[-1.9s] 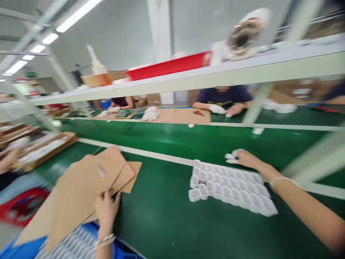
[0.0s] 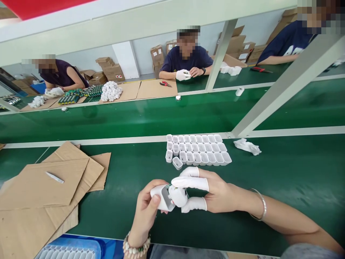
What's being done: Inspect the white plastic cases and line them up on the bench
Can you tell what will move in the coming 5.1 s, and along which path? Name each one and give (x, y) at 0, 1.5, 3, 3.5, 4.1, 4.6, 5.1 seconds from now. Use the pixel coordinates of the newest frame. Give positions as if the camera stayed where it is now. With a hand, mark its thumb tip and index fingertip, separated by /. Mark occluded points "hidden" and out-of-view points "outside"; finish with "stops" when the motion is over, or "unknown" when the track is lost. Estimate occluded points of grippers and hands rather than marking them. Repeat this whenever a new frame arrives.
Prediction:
white plastic case: (162, 198) (166, 193) (170, 193) hidden hidden hidden hidden
white cap with circuit board: (178, 195) (173, 189) (174, 194) hidden hidden hidden hidden
metal tweezers: (54, 177) (54, 177) (54, 177) (54, 177) (41, 187) (68, 187) (110, 187)
small cardboard sheet: (43, 185) (43, 185) (43, 185) (43, 185) (43, 185) (44, 190) (57, 186)
stack of cardboard sheets: (57, 196) (57, 196) (57, 196) (57, 196) (57, 196) (61, 201) (72, 192)
left hand: (157, 194)/(166, 185) (161, 185)/(172, 183) (164, 186)/(175, 190) (71, 184)/(70, 189) (72, 175)/(69, 178) (141, 179)/(136, 183) (37, 206)/(30, 209)
right hand: (187, 210)/(173, 183) (180, 215)/(168, 185) (177, 208)/(162, 185) unknown

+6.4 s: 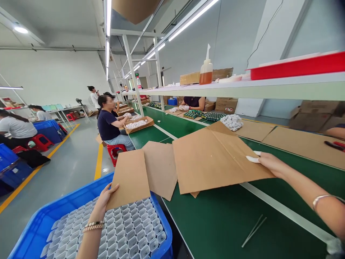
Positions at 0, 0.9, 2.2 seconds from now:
small cardboard sheet: (130, 178) (143, 184) (138, 172)
stack of cardboard sheets: (213, 160) (170, 172) (164, 167)
left hand: (120, 186)/(118, 181) (131, 192)/(130, 190) (131, 180)/(129, 177)
right hand: (246, 156)/(244, 155) (176, 149)/(178, 147) (178, 151)/(178, 152)

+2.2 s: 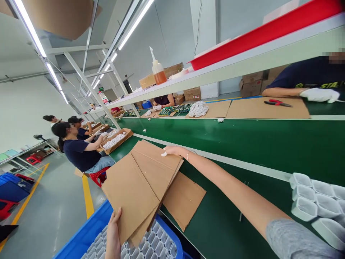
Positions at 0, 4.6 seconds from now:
metal tweezers: (244, 201) (240, 214)
small cardboard sheet: (129, 193) (142, 183)
stack of cardboard sheets: (154, 176) (168, 174)
left hand: (121, 208)/(120, 204) (161, 189)/(155, 186)
right hand: (161, 155)/(161, 156) (253, 199)/(254, 208)

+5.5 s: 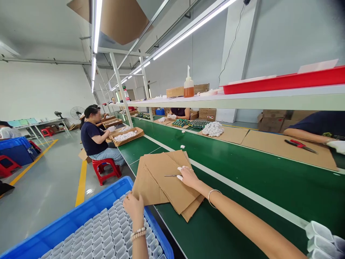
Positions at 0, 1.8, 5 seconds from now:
stack of cardboard sheets: (172, 181) (176, 174) (259, 174)
right hand: (180, 175)/(179, 170) (196, 170)/(199, 166) unknown

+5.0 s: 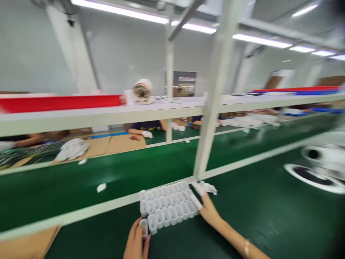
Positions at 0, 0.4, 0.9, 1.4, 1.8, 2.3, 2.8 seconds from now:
white plastic case: (143, 227) (144, 232) (137, 232) (137, 220) (138, 206) (131, 222) (133, 219)
white cap with circuit board: (101, 188) (101, 188) (123, 186) (156, 184) (157, 203) (155, 215) (154, 213)
left hand: (144, 236)/(147, 232) (143, 243)/(144, 236) (141, 235)/(136, 227) unknown
right hand: (193, 197)/(192, 184) (147, 188)/(143, 178) unknown

